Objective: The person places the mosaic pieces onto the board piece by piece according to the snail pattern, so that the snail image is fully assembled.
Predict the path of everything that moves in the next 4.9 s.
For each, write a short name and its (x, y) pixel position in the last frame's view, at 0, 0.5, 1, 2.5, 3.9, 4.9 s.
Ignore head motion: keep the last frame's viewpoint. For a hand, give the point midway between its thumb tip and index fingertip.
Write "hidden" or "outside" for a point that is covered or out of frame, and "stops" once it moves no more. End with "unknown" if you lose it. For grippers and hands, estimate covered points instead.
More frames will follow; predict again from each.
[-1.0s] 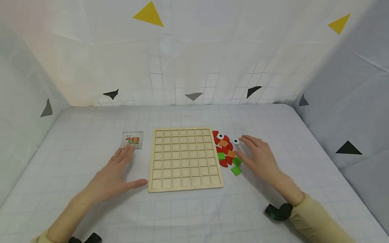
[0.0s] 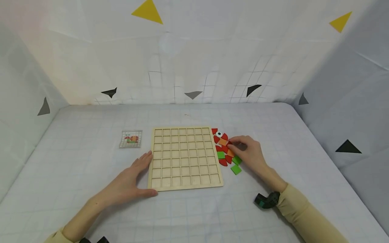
red quarter-circle tile: (230, 144) (230, 143) (230, 143) (208, 141) (200, 145) (200, 145)
right hand: (233, 144) (234, 144) (234, 144) (213, 142) (204, 144) (204, 145)

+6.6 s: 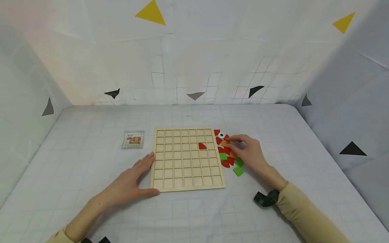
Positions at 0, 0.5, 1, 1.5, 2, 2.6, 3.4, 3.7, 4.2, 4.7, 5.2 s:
orange square tile: (225, 143) (225, 143) (225, 143) (226, 142) (226, 142) (225, 143) (225, 142) (225, 142) (226, 139) (209, 141) (196, 142)
right hand: (232, 143) (234, 144) (233, 144) (234, 142) (234, 143) (234, 143) (233, 142) (233, 142) (233, 140) (217, 143) (204, 141)

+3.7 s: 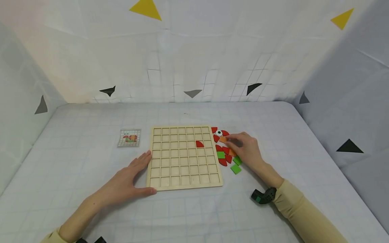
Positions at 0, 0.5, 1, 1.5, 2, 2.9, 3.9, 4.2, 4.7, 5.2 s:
orange square tile: (223, 140) (224, 137) (207, 139) (194, 140) (192, 143) stops
right hand: (230, 141) (231, 138) (214, 141) (201, 140) (198, 143) (198, 144) (197, 144) (198, 143) (215, 138) (229, 135)

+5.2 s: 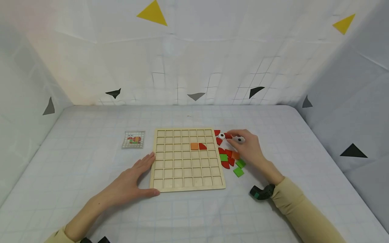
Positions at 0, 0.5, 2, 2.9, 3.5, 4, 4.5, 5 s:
red quarter-circle tile: (219, 141) (219, 141) (221, 145) (210, 146) (189, 144) (186, 147) stops
right hand: (231, 137) (228, 143) (226, 145) (216, 146) (194, 144) (191, 146) stops

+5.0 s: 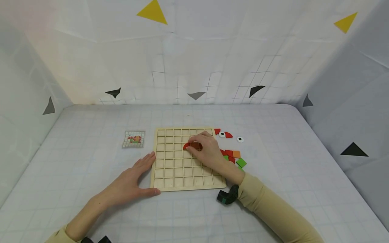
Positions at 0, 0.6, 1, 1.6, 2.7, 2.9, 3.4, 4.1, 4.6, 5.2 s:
red quarter-circle tile: (229, 153) (229, 153) (229, 153) (229, 153) (229, 151) (229, 151) (229, 150) (229, 149) (227, 146) (206, 149)
right hand: (191, 145) (194, 141) (220, 140) (232, 151) (234, 152) (234, 152) (234, 151) (233, 150) (231, 148) (210, 150)

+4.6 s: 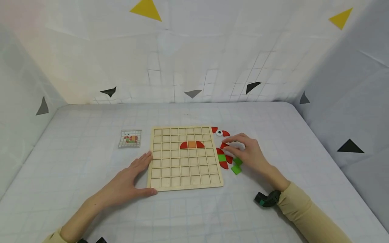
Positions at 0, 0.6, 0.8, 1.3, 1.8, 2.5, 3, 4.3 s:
red quarter-circle tile: (224, 145) (203, 148) (202, 150) stops
right hand: (228, 146) (207, 149) (206, 150) (205, 152) (205, 152) (205, 150) (206, 149) (240, 147)

